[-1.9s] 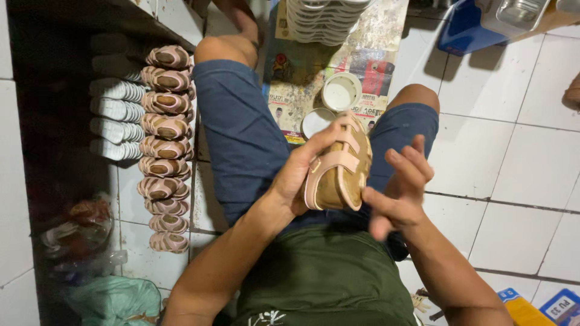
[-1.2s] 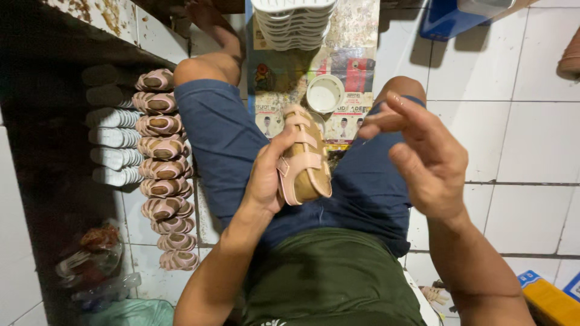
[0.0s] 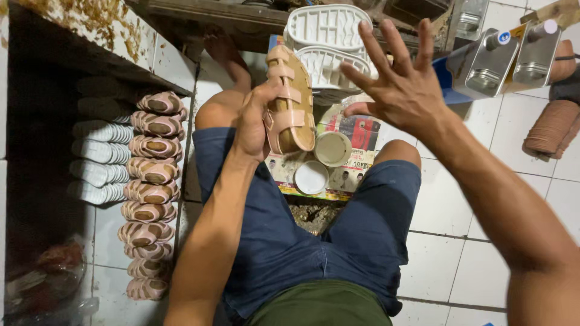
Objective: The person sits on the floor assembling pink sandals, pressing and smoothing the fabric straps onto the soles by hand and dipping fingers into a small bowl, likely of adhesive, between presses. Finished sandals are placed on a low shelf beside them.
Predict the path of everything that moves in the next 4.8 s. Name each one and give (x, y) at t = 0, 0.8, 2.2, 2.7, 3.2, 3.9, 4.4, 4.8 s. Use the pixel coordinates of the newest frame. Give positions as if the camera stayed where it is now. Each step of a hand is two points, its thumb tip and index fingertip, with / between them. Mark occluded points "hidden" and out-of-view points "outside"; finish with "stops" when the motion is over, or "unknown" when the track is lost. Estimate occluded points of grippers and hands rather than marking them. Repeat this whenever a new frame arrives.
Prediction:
pink strappy sandal on a last: (290, 101) (282, 87) (284, 143) stops
left hand: (273, 84)/(295, 86) (263, 70)/(297, 52) (279, 127)/(286, 123) (282, 124)/(282, 124) (326, 51)/(326, 51) (316, 39)/(313, 43) (312, 47)/(309, 48) unknown
right hand: (349, 122)/(344, 70) (345, 66)/(326, 63) (339, 106)/(344, 65) (408, 53)/(354, 56) (425, 33)/(346, 48) (480, 27)/(404, 53) (517, 66)/(501, 55) (456, 93)/(453, 81)

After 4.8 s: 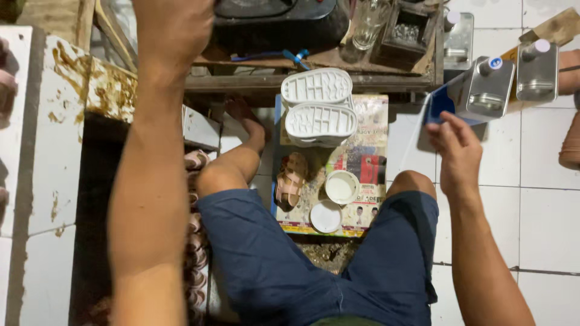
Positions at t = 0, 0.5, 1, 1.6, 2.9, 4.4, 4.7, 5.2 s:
pink strappy sandal on a last: (291, 180) (291, 180) (291, 180) (291, 180) (298, 186) (348, 315) (335, 316) outside
right hand: (447, 126)/(443, 115) (422, 125)/(444, 100) (434, 150)/(535, 89) (529, 131)/outside (377, 218)/(399, 190) outside/(366, 303) outside outside/(366, 325)

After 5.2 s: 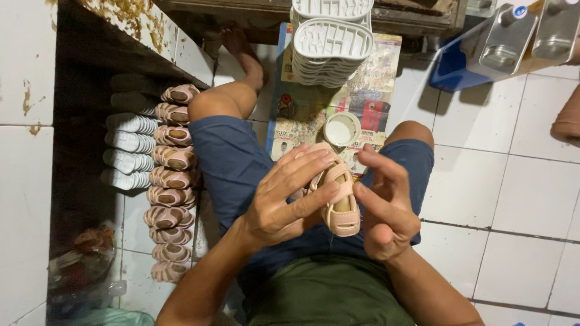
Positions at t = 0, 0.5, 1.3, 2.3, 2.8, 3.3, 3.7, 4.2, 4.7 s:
pink strappy sandal on a last: (337, 190) (343, 198) (353, 209) (317, 184) (308, 165) (361, 203) (364, 213) (367, 213) (363, 210)
left hand: (334, 205)/(336, 185) (346, 231)/(341, 165) (359, 241)/(351, 163) (305, 173)/(325, 157) (310, 181)/(312, 139) (358, 208)/(360, 155) (359, 206)/(364, 161) (361, 200)/(364, 156) (359, 197)/(362, 154)
right hand: (387, 238)/(355, 189) (396, 240)/(365, 194) (408, 232)/(381, 183) (370, 161)/(360, 148) (351, 144)/(355, 139) (418, 214)/(376, 159) (407, 238)/(378, 183) (418, 253)/(375, 199) (428, 271)/(377, 219)

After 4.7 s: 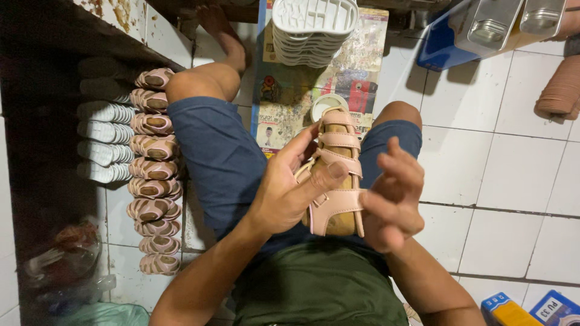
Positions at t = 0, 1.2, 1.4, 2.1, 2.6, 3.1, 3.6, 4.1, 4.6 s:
pink strappy sandal on a last: (336, 174) (346, 190) (348, 192) (351, 197) (355, 211) (362, 217) (377, 210) (390, 205) (389, 207)
left hand: (339, 169)/(343, 126) (342, 160)/(365, 167) (339, 160)/(368, 166) (356, 202)/(341, 136) (360, 218)/(351, 148) (372, 239)/(361, 153) (379, 250)/(383, 160) (374, 239)/(397, 178) (369, 223)/(403, 201)
right hand: (410, 240)/(359, 192) (399, 275)/(362, 216) (391, 288)/(360, 230) (397, 279)/(373, 213) (410, 269)/(379, 205) (420, 260)/(388, 200) (435, 265)/(406, 204) (457, 263)/(414, 208) (463, 256)/(418, 199)

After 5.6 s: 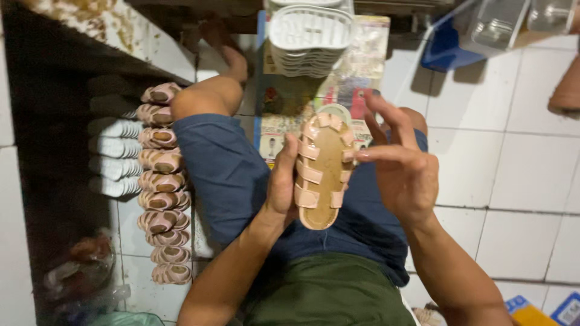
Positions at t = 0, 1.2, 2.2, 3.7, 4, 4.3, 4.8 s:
pink strappy sandal on a last: (324, 169) (317, 199) (96, 281) hidden hidden hidden hidden
pink strappy sandal on a last: (162, 221) (162, 221) hidden hidden hidden (100, 237) (102, 168)
left hand: (285, 136)/(339, 138) (280, 165)/(318, 162) (56, 306)/(68, 272) (82, 276)/(75, 272) (89, 226)/(85, 233) (91, 237)/(99, 226) (133, 203)/(100, 159)
right hand: (407, 159)/(364, 160) (324, 269)/(310, 182) outside (48, 321)/outside (276, 170)/(274, 144) (306, 164)/(309, 137) (308, 161)/(313, 144)

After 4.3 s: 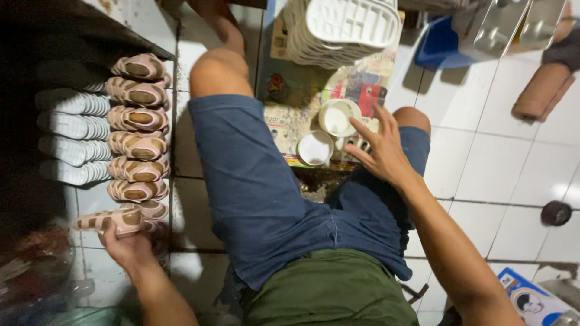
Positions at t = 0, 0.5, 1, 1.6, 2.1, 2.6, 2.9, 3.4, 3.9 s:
pink strappy sandal on a last: (111, 222) (194, 147) (412, 239) (416, 266) (411, 259) (414, 260) (414, 254) (414, 245) (414, 237)
left hand: (96, 222)/(99, 209) (227, 191)/(182, 135) (426, 276)/(452, 299) (436, 307)/(457, 324) (423, 269)/(452, 308) (422, 270)/(455, 307) (423, 264)/(452, 302) (418, 253)/(448, 288) (419, 246)/(446, 274)
right hand: (351, 149)/(356, 121) (354, 146)/(362, 129) (521, 248)/(459, 190) (503, 284)/(472, 242) (483, 299)/(451, 248) (497, 284)/(447, 238) (491, 301)/(450, 261) (479, 288)/(438, 233) (494, 303)/(461, 270)

